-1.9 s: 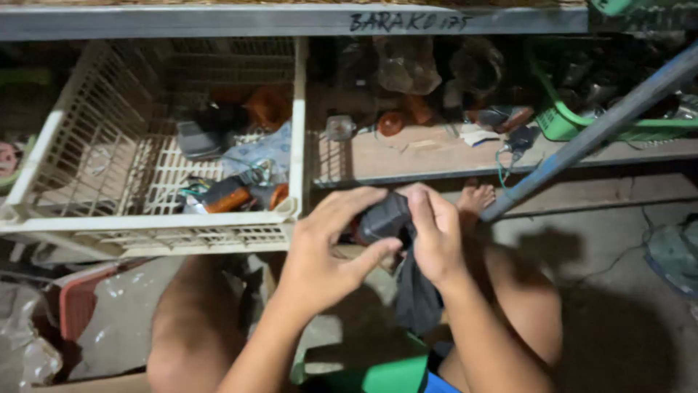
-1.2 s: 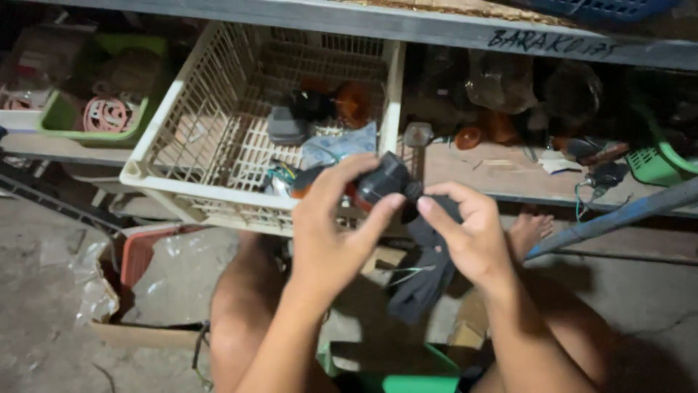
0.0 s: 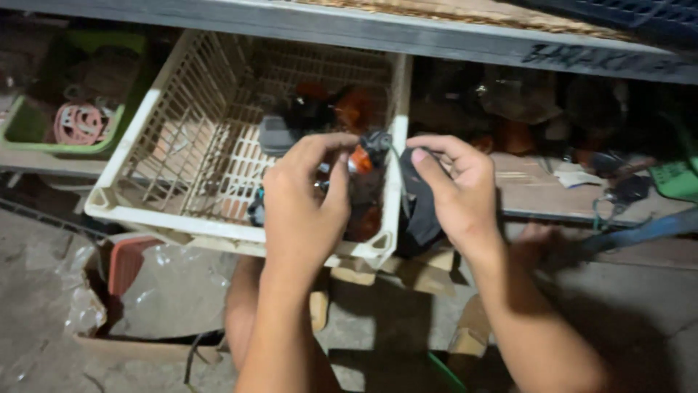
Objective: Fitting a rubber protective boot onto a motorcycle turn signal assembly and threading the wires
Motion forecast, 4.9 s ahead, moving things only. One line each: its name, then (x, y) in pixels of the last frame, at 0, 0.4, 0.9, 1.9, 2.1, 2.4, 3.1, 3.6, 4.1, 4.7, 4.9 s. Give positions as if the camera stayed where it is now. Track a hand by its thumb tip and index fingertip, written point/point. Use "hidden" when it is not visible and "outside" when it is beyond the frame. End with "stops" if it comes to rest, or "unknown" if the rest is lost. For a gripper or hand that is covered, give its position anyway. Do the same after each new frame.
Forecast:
black turn signal with orange lens and green wire: (358, 155) (367, 154) (363, 157) (364, 203) (367, 200) (372, 198) (376, 208) (377, 213) (375, 211) (364, 201) (365, 203)
dark gray cloth: (420, 207) (450, 278) (417, 261) (438, 235) (439, 278) (428, 284) (403, 252) (417, 290) (410, 249) (425, 264) (434, 252)
left hand: (341, 167)/(353, 145) (370, 205)/(372, 182) (379, 203)/(383, 187) (448, 272)/(434, 274) (445, 286)/(434, 278) (385, 235)/(369, 171) (391, 220)/(395, 186) (394, 218)/(383, 188) (394, 216)/(379, 194) (398, 225)/(397, 213) (395, 221)/(395, 206)
right hand: (419, 160)/(409, 147) (408, 221)/(403, 215) (411, 216)/(398, 199) (444, 196)/(429, 203) (414, 225)/(404, 235) (407, 232)/(398, 229) (407, 231)/(407, 195) (410, 222)/(408, 202) (425, 219)/(420, 204) (424, 224)/(419, 208) (441, 216)/(434, 201)

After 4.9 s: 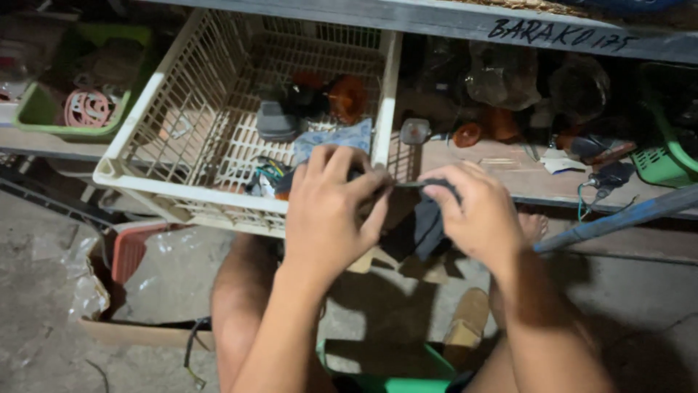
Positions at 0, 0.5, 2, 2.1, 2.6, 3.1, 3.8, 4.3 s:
black turn signal with orange lens and green wire: (358, 178) (356, 183) (426, 222) (429, 240) hidden hidden (433, 266) hidden
dark gray cloth: (425, 227) (447, 256) (473, 279) (461, 289) (447, 212) (434, 264) (443, 235) (446, 237)
left hand: (385, 193)/(385, 178) (389, 177)/(383, 160) (444, 219)/(452, 190) (440, 211)/(455, 198) (449, 202)/(450, 185) (429, 201)/(434, 199) (440, 184)/(431, 189) (453, 196)/(440, 191)
right hand: (432, 192)/(425, 178) (452, 188)/(435, 185) (468, 226)/(460, 249) (454, 241)/(448, 262) (471, 195)/(488, 169) (454, 219)/(428, 191) (442, 206)/(425, 193) (454, 210)/(432, 194)

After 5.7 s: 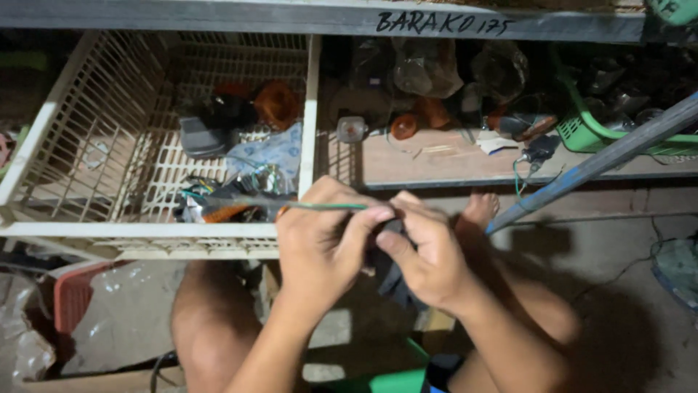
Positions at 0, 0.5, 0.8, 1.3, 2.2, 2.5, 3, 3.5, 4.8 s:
black turn signal with orange lens and green wire: hidden hidden (386, 277) (383, 252) (392, 282) hidden hidden hidden hidden
dark gray cloth: (393, 267) (401, 280) (396, 264) (410, 280) (425, 260) (417, 256) (404, 274) (431, 223) (408, 231)
left hand: (380, 208)/(382, 212) (384, 203)/(382, 211) (370, 211)/(372, 214) (405, 264)/(407, 199) (412, 256)/(401, 277) (391, 226)/(390, 246) (385, 220)/(383, 243) (413, 252)/(400, 267) (394, 245)/(393, 244)
right hand: (377, 238)/(369, 225) (373, 222)/(376, 234) (384, 246)/(389, 262) (416, 215)/(403, 227) (453, 186)/(413, 187) (431, 193)/(392, 183) (390, 209)/(372, 198) (450, 159)/(427, 166) (419, 170)/(407, 171)

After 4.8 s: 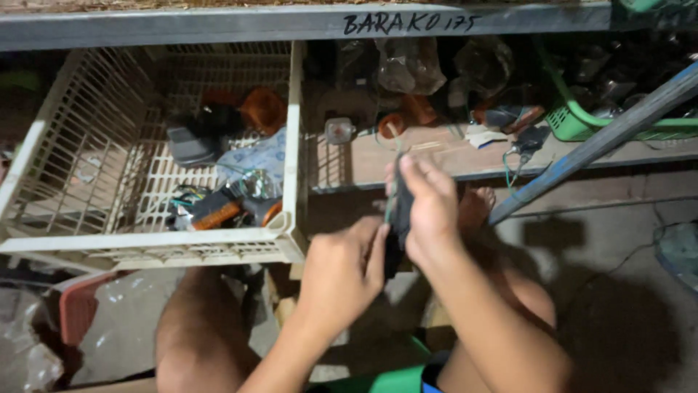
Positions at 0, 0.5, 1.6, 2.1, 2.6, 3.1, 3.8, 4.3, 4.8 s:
black turn signal with orange lens and green wire: hidden (372, 235) hidden (376, 242) (274, 196) (240, 185) (206, 156) (216, 148) (202, 173)
dark gray cloth: (399, 224) (415, 213) (414, 264) (403, 271) (320, 231) (249, 240) (282, 247) (283, 253) (315, 251)
left hand: (381, 238)/(381, 237) (388, 218)/(402, 225) (381, 207)/(387, 200) (394, 227)/(396, 211) (282, 188)/(234, 166) (192, 186)/(186, 174) (159, 157)/(166, 171) (152, 172)/(147, 148) (261, 195)/(271, 186)
right hand: (408, 162)/(396, 164) (431, 137)/(414, 144) (399, 205)/(395, 197) (402, 228)/(380, 202) (325, 208)/(324, 198) (238, 185)/(217, 159) (268, 201)/(257, 196) (269, 203)/(263, 202) (297, 206)/(286, 200)

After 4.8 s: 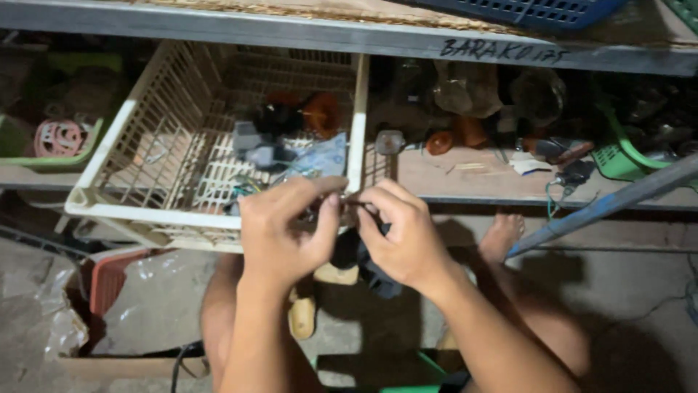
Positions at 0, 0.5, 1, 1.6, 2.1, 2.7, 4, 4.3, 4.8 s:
dark gray cloth: (369, 257) (449, 267) (454, 263) (437, 258) (462, 267) (484, 256) (468, 262) (463, 260) (450, 258)
square amber turn signal: (468, 131) (468, 131) (468, 131) (468, 131) (468, 131) (468, 131) (468, 131) (468, 131) (473, 153)
left hand: (336, 198)/(346, 191) (449, 241)/(455, 233) (447, 237)/(442, 226) (423, 240)/(421, 254) (465, 239)/(454, 220) (490, 231)/(489, 208) (477, 237)/(482, 232) (472, 231)/(476, 227) (454, 209)/(460, 225)
right hand: (357, 212)/(348, 205) (444, 197)/(436, 198) (460, 218)/(451, 205) (456, 210)/(438, 213) (467, 236)/(473, 219) (496, 191)/(520, 169) (480, 185)/(493, 177) (479, 197)/(495, 183) (462, 223)/(454, 213)

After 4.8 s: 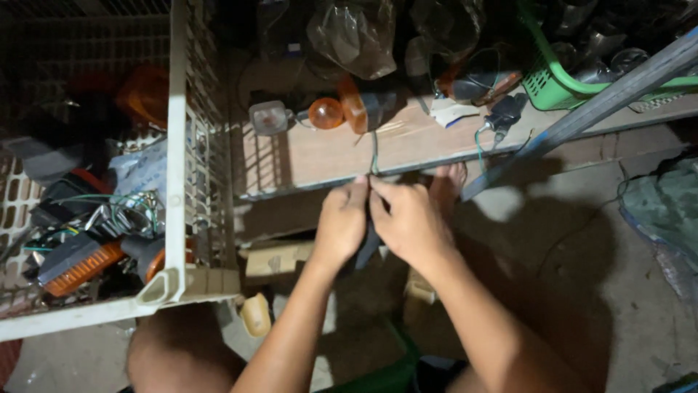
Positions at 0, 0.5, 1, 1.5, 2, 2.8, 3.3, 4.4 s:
dark gray cloth: (369, 240) (357, 242) (339, 254) (315, 279) (301, 275) (332, 266) (341, 271) hidden
clear-lens turn signal with wire: (269, 117) (269, 117) (261, 116) (270, 110) (288, 106) (334, 179) (329, 204) (329, 248)
small round amber turn signal: (325, 112) (316, 127) (299, 140) (286, 150) (273, 158) stops
square amber turn signal: (365, 104) (364, 117) (354, 115) (355, 112) (355, 112) (355, 112) (358, 116) (375, 133)
left hand: (361, 180)/(376, 195) (356, 189)/(366, 204) (332, 208)/(335, 231) (308, 236)/(314, 254) (269, 201)/(299, 193) (350, 214)/(297, 171) (361, 218)/(337, 191) (342, 289)/(310, 210)
right hand: (374, 197)/(364, 184) (362, 213)/(359, 232) (330, 184)/(331, 162) (317, 170)/(316, 153) (322, 127)/(314, 98) (397, 161)/(361, 130) (376, 167)/(356, 187) (296, 202)/(288, 202)

